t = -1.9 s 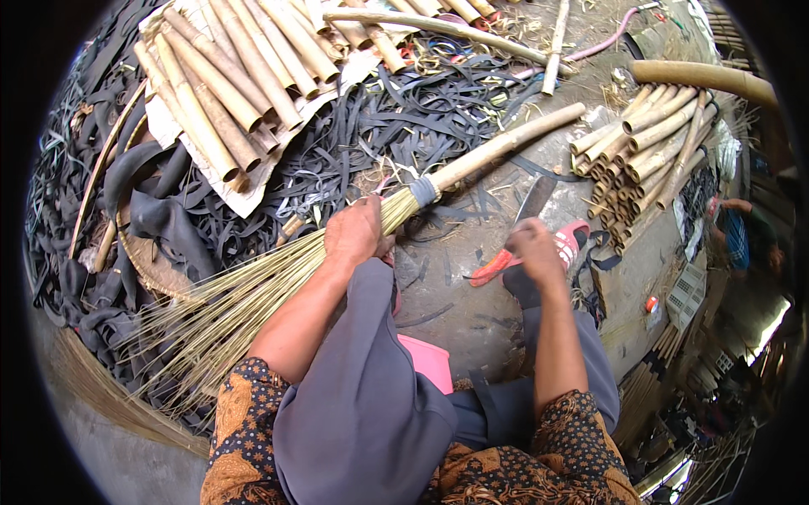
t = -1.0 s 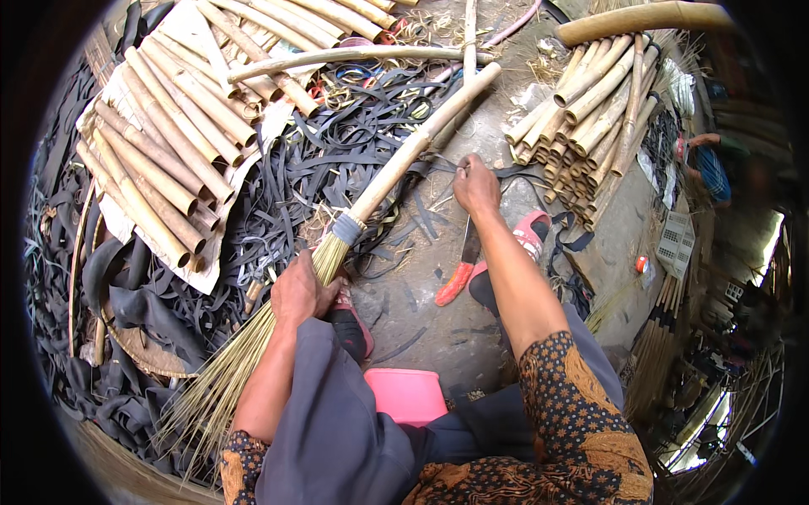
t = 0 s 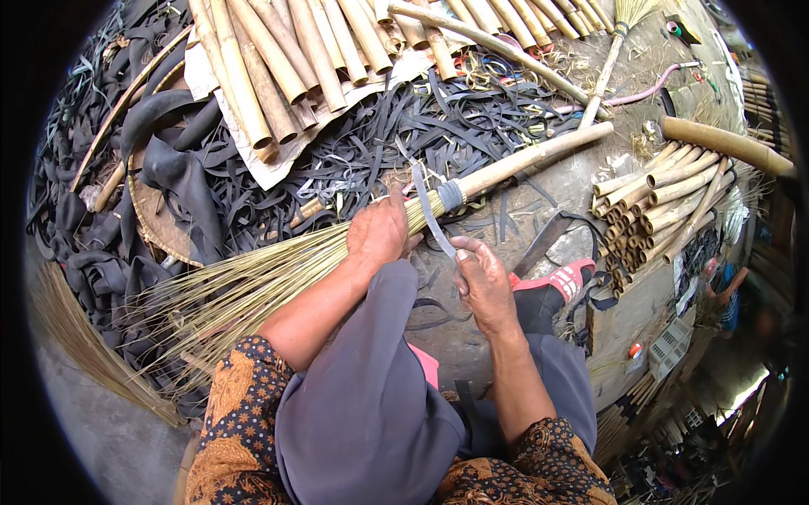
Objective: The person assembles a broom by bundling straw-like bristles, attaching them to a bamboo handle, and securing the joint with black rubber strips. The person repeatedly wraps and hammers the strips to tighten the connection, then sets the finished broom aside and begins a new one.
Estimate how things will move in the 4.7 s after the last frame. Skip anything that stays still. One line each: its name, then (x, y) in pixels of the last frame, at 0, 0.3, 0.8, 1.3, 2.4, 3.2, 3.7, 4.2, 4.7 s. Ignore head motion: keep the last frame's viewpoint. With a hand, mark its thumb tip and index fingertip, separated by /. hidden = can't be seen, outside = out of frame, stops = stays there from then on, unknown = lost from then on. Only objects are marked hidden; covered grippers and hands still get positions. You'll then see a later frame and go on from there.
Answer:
straw broom with bamboo handle: (432, 203) (434, 202) (432, 202) (451, 266) (447, 224) (446, 228) (443, 224) (442, 220) (446, 232)
black rubber strip: (439, 234) (435, 237) (442, 245) (430, 271) (441, 243) (438, 237) (432, 233) (444, 258) (439, 244)
left hand: (417, 239)/(394, 189) (418, 240)/(415, 177) (412, 237)/(397, 208) (414, 306)/(419, 280) (418, 244)/(414, 222) (427, 260)/(421, 207) (403, 234)/(401, 222) (410, 253)/(402, 217) (426, 264)/(421, 238)
right hand: (458, 252)/(451, 242) (462, 250)/(452, 246) (469, 276)/(459, 277) (427, 249)/(428, 245) (448, 249)/(441, 256) (438, 242)/(441, 258) (430, 235)/(427, 253) (450, 290)/(441, 295) (436, 255)/(432, 262)

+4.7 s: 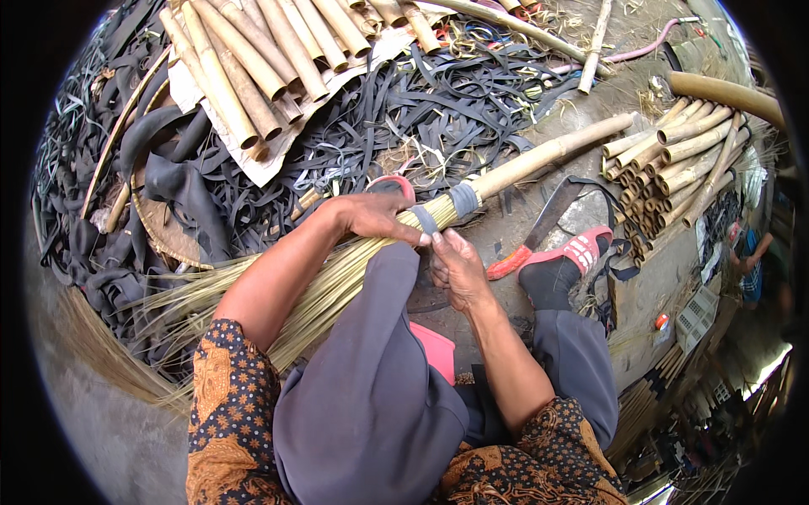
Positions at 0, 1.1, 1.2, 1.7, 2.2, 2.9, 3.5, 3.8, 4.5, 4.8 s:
black rubber strip: (426, 221) (426, 218) (426, 213) (424, 217) (440, 248) (438, 252) (421, 224) (423, 218) (425, 211) (421, 206)
left hand: (424, 243)/(420, 216) (419, 252)/(416, 206) (418, 237)/(409, 191) (407, 224)/(399, 207) (410, 238)/(398, 203) (424, 223)/(399, 202) (423, 244)/(418, 216) (421, 237)/(403, 205) (428, 231)/(404, 203) (427, 220)/(408, 198)
right hand: (434, 233)/(433, 240) (435, 219)/(433, 236) (432, 214)/(433, 235) (431, 226)/(427, 243) (466, 292)/(455, 304) (466, 305)/(458, 314) (439, 222)/(443, 211) (432, 198)/(441, 185) (445, 230)/(452, 236) (425, 229)/(434, 230)

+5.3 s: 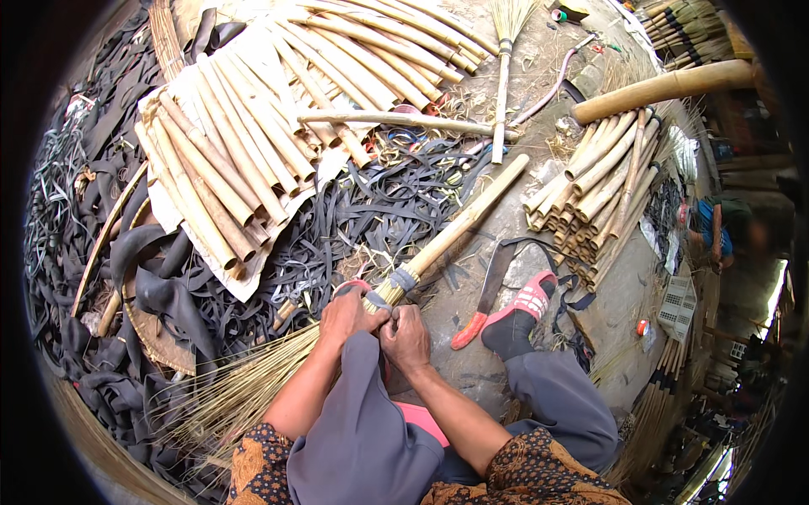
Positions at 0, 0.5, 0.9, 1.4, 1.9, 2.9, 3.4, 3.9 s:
straw broom with bamboo handle: (389, 290) (384, 293) (383, 293) (384, 294) (331, 248) (318, 117) (522, 40) (551, 56)
black rubber strip: (379, 302) (371, 303) (372, 303) (373, 304) (313, 257) (303, 96) (525, 13) (554, 46)
left hand: (384, 314)/(364, 295) (381, 328)/(368, 291) (380, 330)/(370, 309) (383, 328)/(364, 310) (368, 336)/(369, 311) (322, 212)/(311, 203) (390, 314)/(384, 312) (384, 308)/(377, 308)
right hand: (391, 319)/(398, 313) (413, 310)/(416, 288) (410, 296)/(398, 275) (409, 292)/(401, 277) (359, 267)/(348, 225) (429, 327)/(440, 326) (475, 214)/(476, 223) (494, 208)/(503, 188)

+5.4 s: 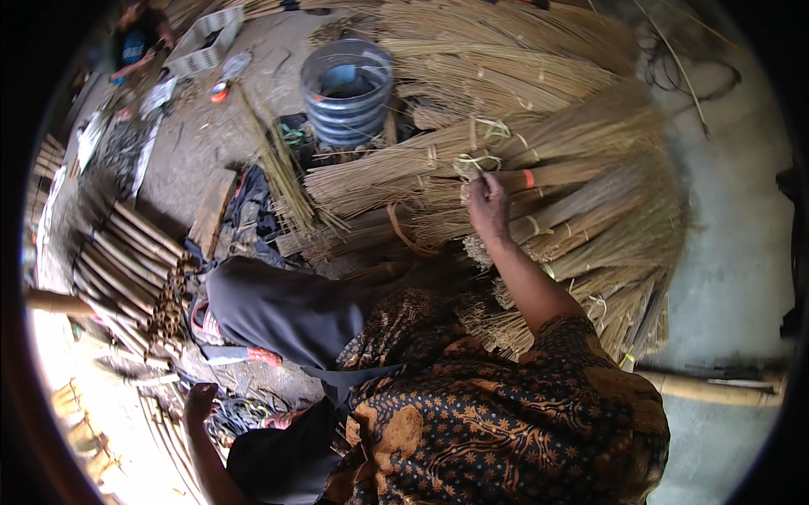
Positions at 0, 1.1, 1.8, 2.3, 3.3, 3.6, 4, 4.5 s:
bundle of grey-brown bristles: (575, 208) (550, 199) (161, 286) (95, 320) (101, 333) (85, 318) (85, 278) (54, 286)
pale green bundle tie: (533, 226) (536, 197) hidden hidden (185, 307) (163, 289) (169, 266) (199, 245)
left hand: (213, 385)/(213, 387) (197, 371)/(201, 375) (84, 269)/(95, 238) (99, 285)/(121, 285) unknown
right hand: (472, 177)/(468, 180) (550, 171)/(542, 174) (229, 304)/(209, 245) (205, 310)/(188, 278) (192, 331)/(163, 290) (175, 326)/(154, 276) (194, 306)/(176, 224) (163, 314)/(152, 293)

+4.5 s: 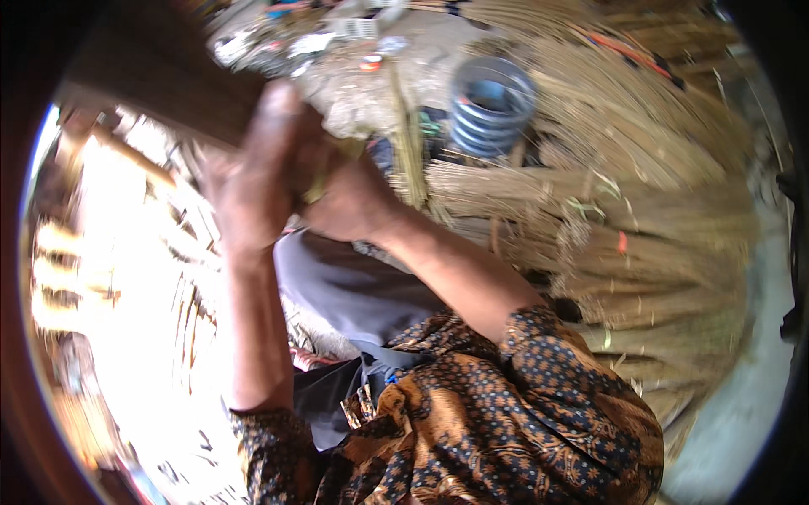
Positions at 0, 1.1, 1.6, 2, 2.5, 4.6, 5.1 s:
bundle of grey-brown bristles: (209, 101) (117, 280) (200, 325) (250, 294) (266, 297) (183, 350) (221, 260)
pale green bundle tie: (331, 164) (527, 96) hidden hidden hidden hidden hidden
thin bunch of loose bristles: hidden hidden hidden hidden hidden (420, 124) (357, 169)
left hand: (281, 98)/(276, 101) (166, 356)/(162, 361) (238, 321)/(249, 328) (286, 309)/(286, 304) (284, 315)/(290, 312) (220, 347)/(233, 360) (259, 304)/(256, 312)
right hand: (275, 197)/(276, 174) (538, 70)/(525, 75) (223, 328)/(239, 320) (265, 309)/(276, 304) (277, 304)/(294, 297) (454, 179)/(465, 165) (300, 195)/(310, 176)

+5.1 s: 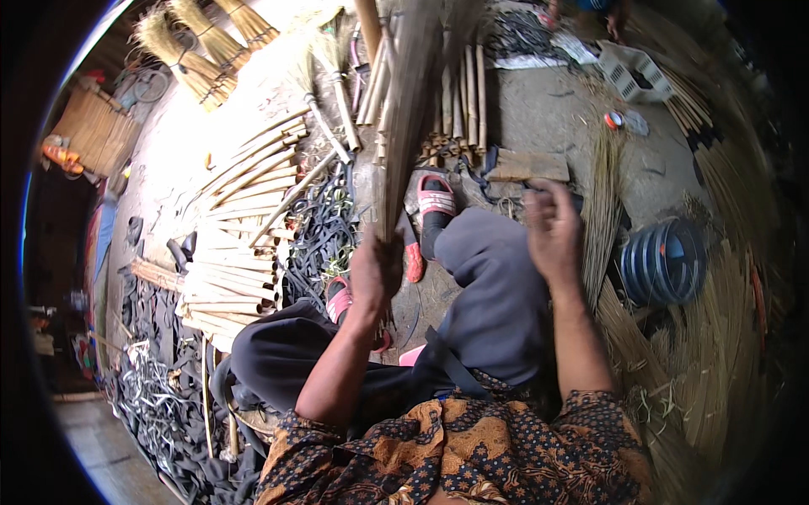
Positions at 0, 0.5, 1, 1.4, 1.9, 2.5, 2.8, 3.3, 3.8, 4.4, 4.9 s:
bundle of grey-brown bristles: (398, 164) (446, 143) (432, 161) (452, 169) (393, 157) (443, 136) (419, 191) (406, 193) (397, 187) (290, 193) (291, 194)
left hand: (395, 234)/(383, 234) (415, 245)/(401, 240) (421, 240)/(406, 240) (438, 272)/(423, 284) (416, 227)/(410, 216) (439, 252)/(435, 237) (438, 271)/(438, 255) (436, 265)/(433, 243) (432, 261)/(430, 252) (344, 204)/(357, 225) (353, 217)/(366, 238)
right hand: (529, 202)/(542, 192) (409, 200)/(432, 203) (452, 186)/(449, 191) (461, 173)/(420, 171) (423, 237)/(415, 240) (381, 163)/(377, 151) (386, 251)/(384, 233) (379, 249)/(378, 231) (373, 265)/(385, 214) (401, 276)/(412, 250) (388, 303)/(397, 294)

